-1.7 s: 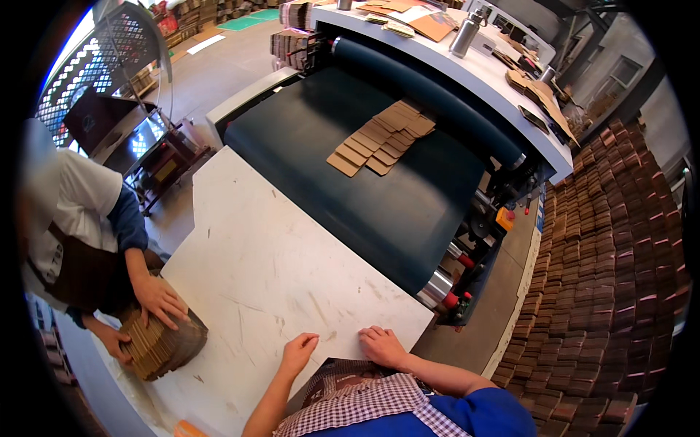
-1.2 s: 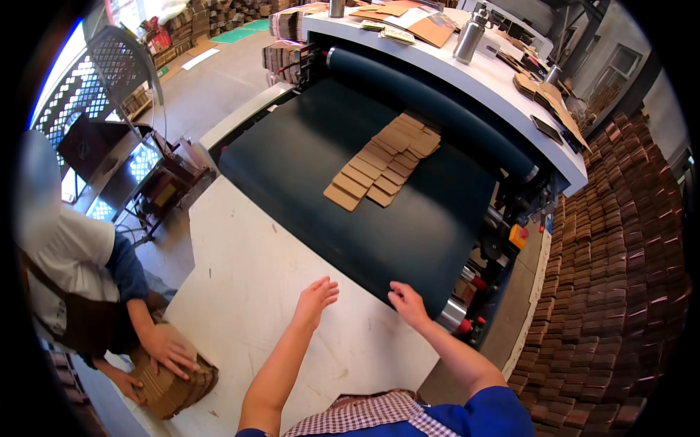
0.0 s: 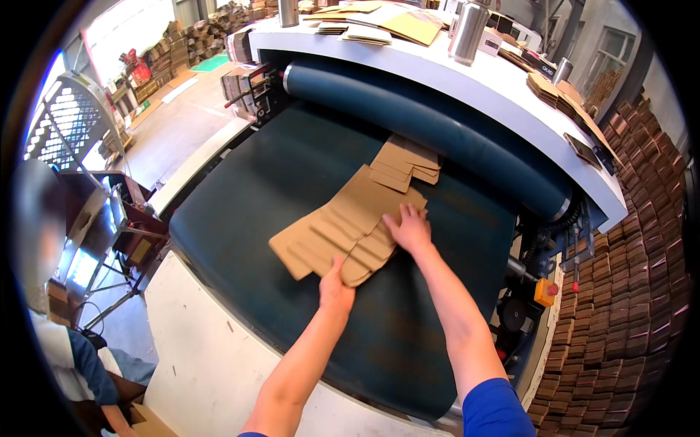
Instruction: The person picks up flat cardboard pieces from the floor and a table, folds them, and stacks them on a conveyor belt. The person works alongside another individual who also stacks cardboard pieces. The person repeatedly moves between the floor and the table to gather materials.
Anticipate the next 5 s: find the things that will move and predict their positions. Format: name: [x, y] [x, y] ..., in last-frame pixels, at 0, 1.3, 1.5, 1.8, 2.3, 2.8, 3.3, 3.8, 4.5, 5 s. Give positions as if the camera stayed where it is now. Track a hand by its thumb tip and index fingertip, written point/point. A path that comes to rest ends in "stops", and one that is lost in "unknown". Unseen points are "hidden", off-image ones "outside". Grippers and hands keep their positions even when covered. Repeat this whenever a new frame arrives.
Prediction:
bundle of folded cardboard blanks: [348, 229] outside outside outside outside outside outside outside stops
left hand: [332, 259]/[335, 252] outside outside outside outside outside outside outside outside outside
right hand: [384, 220]/[403, 206] outside outside outside outside outside outside/[190, 434] outside stops

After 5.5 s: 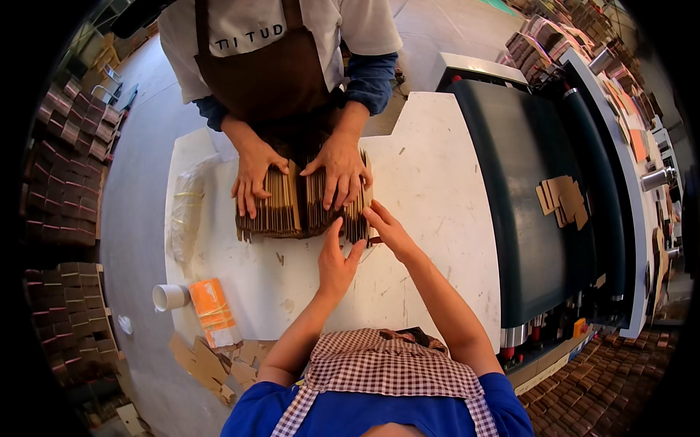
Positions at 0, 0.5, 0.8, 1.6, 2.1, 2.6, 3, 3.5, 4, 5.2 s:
fanned stack of cardboard blanks: [562, 201] [562, 201] [562, 201] [562, 201] [546, 202] [532, 200] [515, 206] [515, 206] [515, 206] [493, 199]
unfolded cardboard blank: hidden hidden hidden [587, 200] [587, 200] [587, 200] [583, 200] [583, 208] [583, 235] hidden
left hand: [360, 241]/[339, 221] [376, 265]/[372, 252] [374, 264]/[372, 251] [472, 251]/[470, 247] [518, 186]/[508, 178] [514, 190]/[504, 180] [461, 195]/[462, 181] [463, 196]/[463, 181] [465, 195]/[463, 181] [480, 197]/[472, 188]
right hand: [366, 209]/[374, 203] [372, 216]/[373, 213] [382, 233]/[384, 228] [516, 256]/[512, 254] [569, 221]/[574, 230] [550, 210]/[560, 216] [571, 209]/[582, 215] [576, 216]/[582, 221] [569, 253]/[565, 254] [519, 213]/[532, 212]

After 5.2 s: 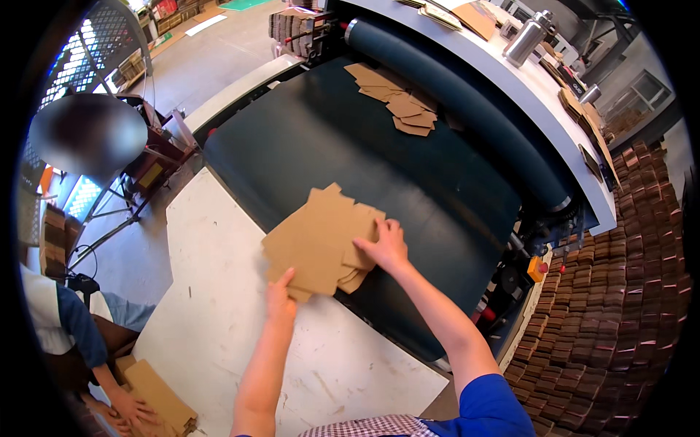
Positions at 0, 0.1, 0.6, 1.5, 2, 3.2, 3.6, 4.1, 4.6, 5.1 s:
fanned stack of cardboard blanks: [322, 245] [284, 281] [213, 348] stops
jumbled bunch of cardboard blanks: [396, 101] [396, 101] [396, 101] [362, 160] [321, 334] [287, 379] [491, 429] [436, 426] hidden hidden
single flat cardboard blank: hidden hidden hidden [403, 118] [403, 118] [403, 118] [403, 118] [403, 118] [393, 121] [387, 183]
left hand: [293, 269]/[285, 259] [249, 310]/[245, 298] [273, 333]/[258, 317] [309, 314]/[294, 296] [262, 325]/[268, 317] [242, 381]/[254, 362] outside [317, 321]/[307, 309] [298, 321]/[283, 306] [301, 316]/[286, 301]
right hand: [358, 242]/[379, 220] [331, 281]/[343, 255] [389, 202]/[395, 180] [397, 216]/[386, 199] [392, 394]/[374, 383] [430, 408]/[432, 391] outside [436, 347]/[442, 326] [392, 144]/[419, 142] [409, 221]/[412, 215]

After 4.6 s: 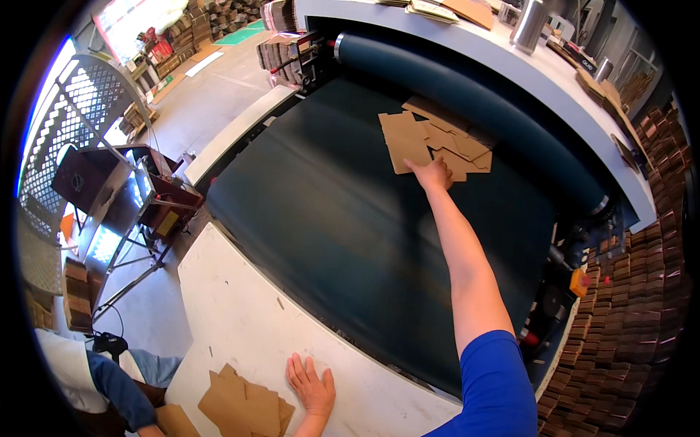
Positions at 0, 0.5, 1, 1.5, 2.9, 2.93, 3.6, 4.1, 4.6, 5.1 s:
single flat cardboard blank: [405, 142] [402, 235] hidden hidden hidden hidden hidden hidden hidden hidden
loose bunch of misfolded cardboard blanks: [457, 142] [457, 142] [457, 142] [449, 149] [383, 296] [383, 296] [350, 314] [323, 323] [431, 426] hidden
left hand: [327, 373]/[309, 360] [329, 368]/[311, 355] [328, 364]/[312, 352] [326, 374]/[310, 359] [326, 368]/[308, 355] [326, 365]/[306, 353] [373, 348]/[359, 334] [299, 354]/[278, 347] outside/[401, 435] [337, 370]/[326, 358]
right hand: [409, 166]/[439, 158] [437, 260]/[440, 250] [524, 404]/[529, 390] [452, 195]/[452, 175] [440, 266]/[447, 247] [447, 263]/[457, 243] [398, 351]/[410, 309] outside/[500, 428] [475, 398]/[471, 379] [539, 390]/[544, 380]

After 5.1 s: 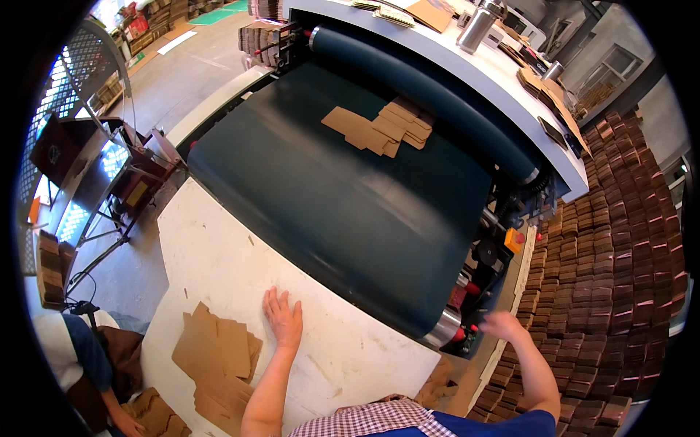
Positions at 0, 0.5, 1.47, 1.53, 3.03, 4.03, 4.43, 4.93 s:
fanned stack of cardboard blanks: [217, 345] [217, 345] [217, 345] [217, 345] [217, 345] [230, 362] [268, 369] [262, 372]
small pile of notched cardboard blanks: [224, 402] [224, 402] [224, 402] [224, 402] [224, 402] outside stops
left hand: [299, 306]/[288, 295] [299, 311]/[286, 298] [299, 306]/[287, 294] [298, 306]/[285, 295] [236, 421]/[224, 428] outside [266, 417]/[267, 410] [272, 402]/[268, 398]
right hand: [484, 331]/[488, 324] [353, 155]/[367, 130] [431, 344]/[431, 346] [416, 305]/[416, 306] [262, 357]/[270, 353] [232, 350]/[214, 317] [280, 332]/[287, 319] [284, 342]/[293, 321]

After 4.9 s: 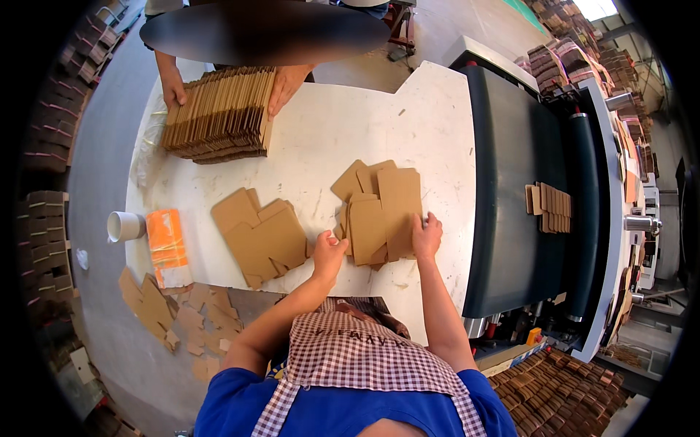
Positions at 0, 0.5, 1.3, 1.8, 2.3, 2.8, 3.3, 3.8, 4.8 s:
fanned stack of cardboard blanks: [380, 213] [376, 232] [406, 215] [388, 244] [366, 226] [275, 230] [285, 238] [153, 309] [149, 291]
small pile of notched cardboard blanks: [259, 235] [259, 235] [259, 235] [259, 235] [259, 235] [273, 237] [286, 245] [156, 311] [152, 292]
left hand: [345, 238]/[335, 233] [384, 248]/[372, 236] [382, 218]/[363, 192] [366, 248]/[371, 217] [342, 241]/[330, 225] [264, 249]/[243, 245] [267, 259]/[253, 249] [154, 329]/[148, 319] [118, 295]/[112, 286]
right hand: [412, 217]/[428, 215] [389, 233]/[391, 229] [428, 254]/[428, 240] [413, 267]/[437, 235] [394, 252]/[405, 233] [299, 229]/[315, 210] [306, 236]/[306, 223] [186, 289]/[189, 276] [189, 301]/[187, 295]

